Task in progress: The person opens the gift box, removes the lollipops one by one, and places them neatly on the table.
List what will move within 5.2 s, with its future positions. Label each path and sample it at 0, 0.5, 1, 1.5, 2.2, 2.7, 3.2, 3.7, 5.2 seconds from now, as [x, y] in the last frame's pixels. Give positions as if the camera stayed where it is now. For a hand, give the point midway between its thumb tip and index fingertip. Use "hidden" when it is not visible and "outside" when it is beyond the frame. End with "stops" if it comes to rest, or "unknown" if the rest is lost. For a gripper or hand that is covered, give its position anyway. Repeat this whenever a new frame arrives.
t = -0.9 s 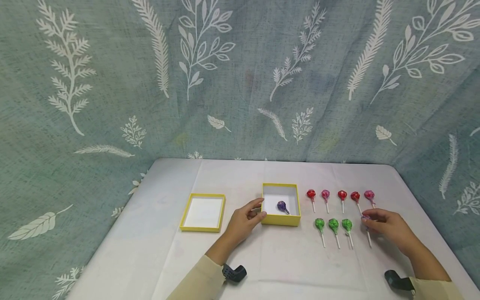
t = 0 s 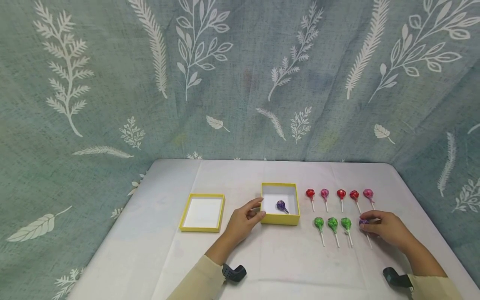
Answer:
purple lollipop: [281, 206] [281, 206] [281, 206] [281, 206] [281, 206] [281, 206] [281, 206] hidden [269, 207]
right hand: [350, 223] [350, 224] [353, 219] [336, 204] [302, 194] [279, 192] [268, 193] [260, 202] [257, 206]

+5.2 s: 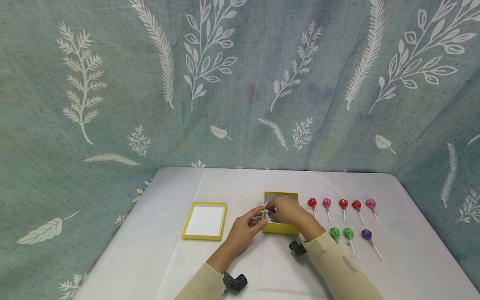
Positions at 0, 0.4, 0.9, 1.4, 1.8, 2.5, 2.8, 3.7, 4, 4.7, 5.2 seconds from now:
purple lollipop: [271, 214] [271, 210] [276, 202] [284, 198] [292, 197] [311, 200] [322, 203] [355, 216] [365, 220] [379, 225] [382, 230]
right hand: [259, 213] [259, 209] [263, 201] [271, 196] [279, 196] [297, 199] [309, 201] [341, 215] [351, 218] [365, 224] [368, 228]

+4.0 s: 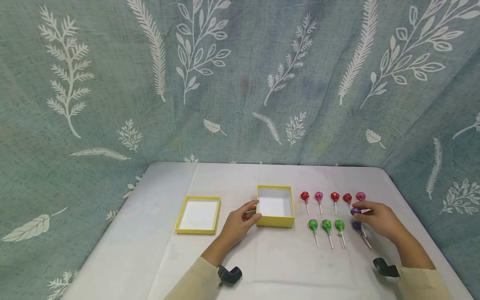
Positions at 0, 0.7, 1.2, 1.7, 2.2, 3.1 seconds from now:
purple lollipop: [355, 212] [368, 218] [371, 222] stops
right hand: [342, 211] [355, 217] [358, 220] stops

